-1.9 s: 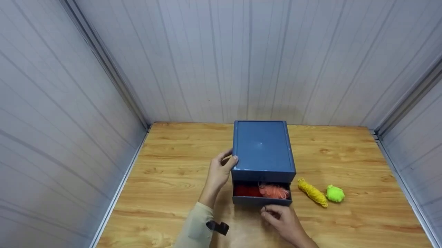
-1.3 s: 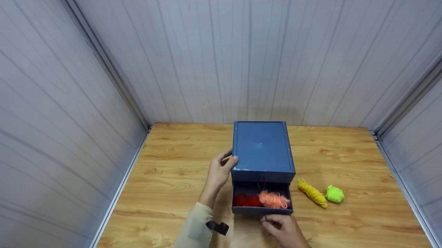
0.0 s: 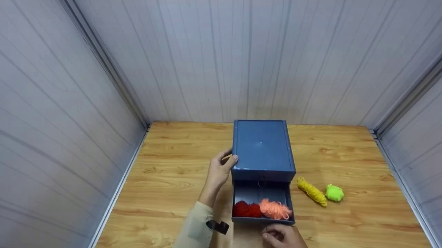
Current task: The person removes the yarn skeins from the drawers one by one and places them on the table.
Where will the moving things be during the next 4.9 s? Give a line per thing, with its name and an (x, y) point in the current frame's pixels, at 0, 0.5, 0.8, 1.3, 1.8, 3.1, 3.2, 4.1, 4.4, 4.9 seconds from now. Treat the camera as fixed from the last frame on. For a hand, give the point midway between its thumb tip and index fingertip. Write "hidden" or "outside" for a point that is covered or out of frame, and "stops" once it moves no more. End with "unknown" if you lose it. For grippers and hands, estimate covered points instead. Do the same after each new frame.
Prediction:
salmon orange yarn skein: (275, 209) (275, 209) (275, 209) (275, 209) (275, 209) (271, 202) (272, 201) (293, 196) (301, 196) (307, 198)
right hand: (261, 233) (268, 234) (272, 229) (275, 214) (269, 204) (263, 201) (264, 199) (286, 190) (294, 190) (301, 194)

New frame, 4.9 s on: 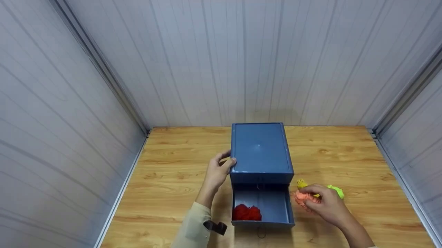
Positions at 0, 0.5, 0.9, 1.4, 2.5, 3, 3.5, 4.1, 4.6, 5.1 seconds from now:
salmon orange yarn skein: (306, 200) (308, 203) (308, 207) (307, 206) hidden (314, 208) stops
right hand: (300, 196) (302, 199) (302, 202) (303, 201) (288, 195) (269, 204) (256, 206) (249, 207) stops

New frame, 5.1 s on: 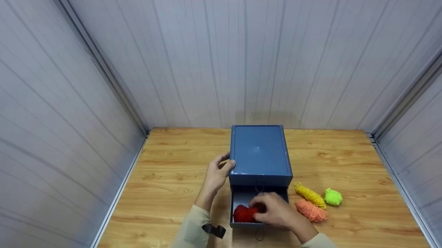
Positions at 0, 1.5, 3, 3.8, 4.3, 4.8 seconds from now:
red yarn skein: (247, 213) (268, 209) (316, 199) (338, 211) (340, 215) (340, 216)
right hand: (249, 211) (273, 207) (321, 198) (343, 210) (345, 215) (345, 216)

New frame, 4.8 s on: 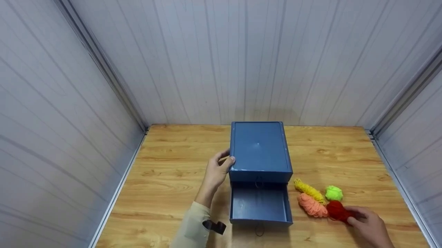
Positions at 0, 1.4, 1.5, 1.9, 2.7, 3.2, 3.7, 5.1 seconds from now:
right hand: (344, 212) (317, 201) (314, 201) (304, 202) (286, 218) (274, 231) (267, 236) (257, 234)

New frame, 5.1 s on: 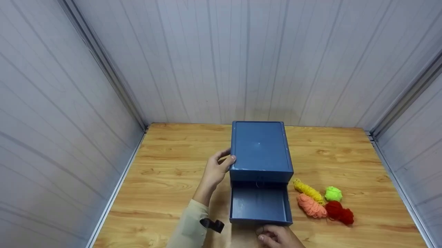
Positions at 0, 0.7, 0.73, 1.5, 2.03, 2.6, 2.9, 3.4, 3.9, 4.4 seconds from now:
blue plastic drawer: (260, 205) (261, 200) (261, 200) (260, 191) (259, 188) stops
right hand: (256, 234) (259, 227) (259, 225) (257, 208) (255, 203) (254, 197) (254, 196) (257, 199) stops

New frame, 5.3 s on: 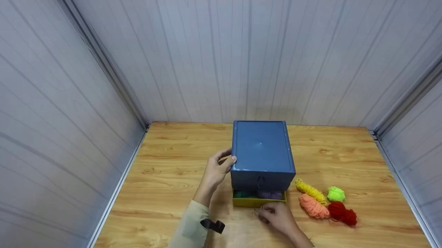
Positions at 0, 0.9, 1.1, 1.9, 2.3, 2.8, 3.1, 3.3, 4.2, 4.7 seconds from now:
yellow plastic drawer: (259, 199) (261, 207) stops
purple yarn skein: (270, 195) (272, 208) (272, 211) (272, 216) (270, 216) (270, 216) (270, 216) (270, 216) (267, 215) (266, 215)
right hand: (257, 211) (259, 230) (260, 232) (258, 237) (260, 237) (263, 226) (267, 214) (269, 212) (261, 213) (258, 214)

